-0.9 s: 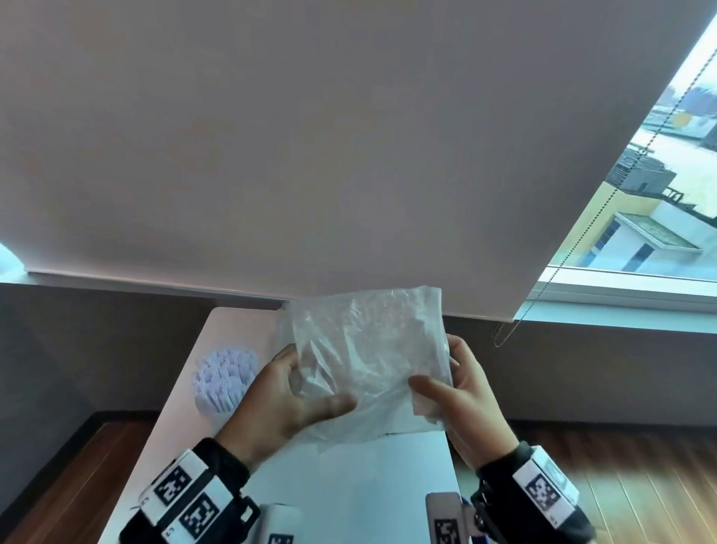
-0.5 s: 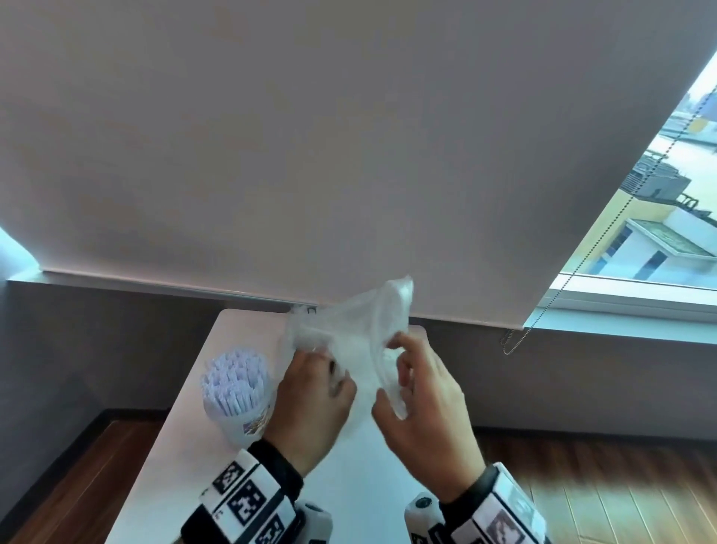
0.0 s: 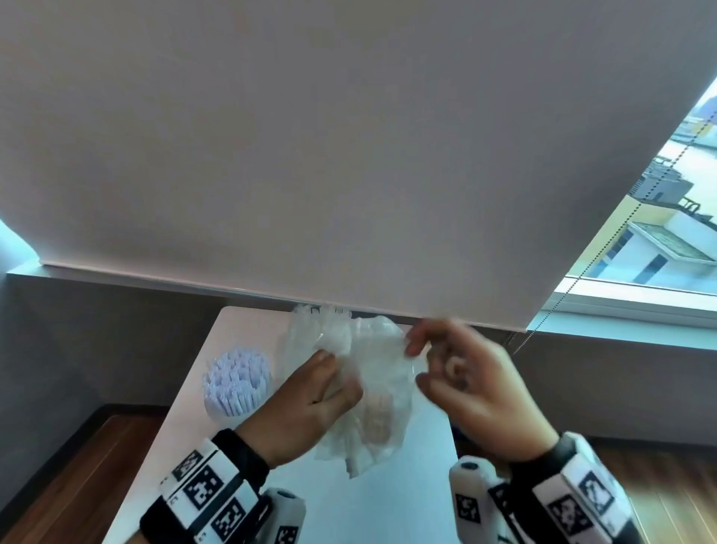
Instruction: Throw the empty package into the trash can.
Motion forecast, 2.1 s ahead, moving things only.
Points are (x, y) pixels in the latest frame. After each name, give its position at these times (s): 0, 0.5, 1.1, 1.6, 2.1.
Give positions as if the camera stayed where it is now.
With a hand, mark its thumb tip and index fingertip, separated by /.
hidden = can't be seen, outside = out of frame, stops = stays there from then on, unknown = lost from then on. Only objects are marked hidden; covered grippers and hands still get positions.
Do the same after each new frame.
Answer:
empty clear plastic bag: (370, 393) (364, 424) (363, 391) (338, 397) (364, 392)
left hand: (370, 384)/(355, 395) (351, 402)/(386, 376) (352, 393)/(349, 381) (330, 352)/(329, 383) (354, 388)/(342, 387)
right hand: (424, 384)/(404, 344) (405, 389)/(380, 375) (366, 368)/(365, 336) (353, 412)/(353, 375) (384, 371)/(386, 374)

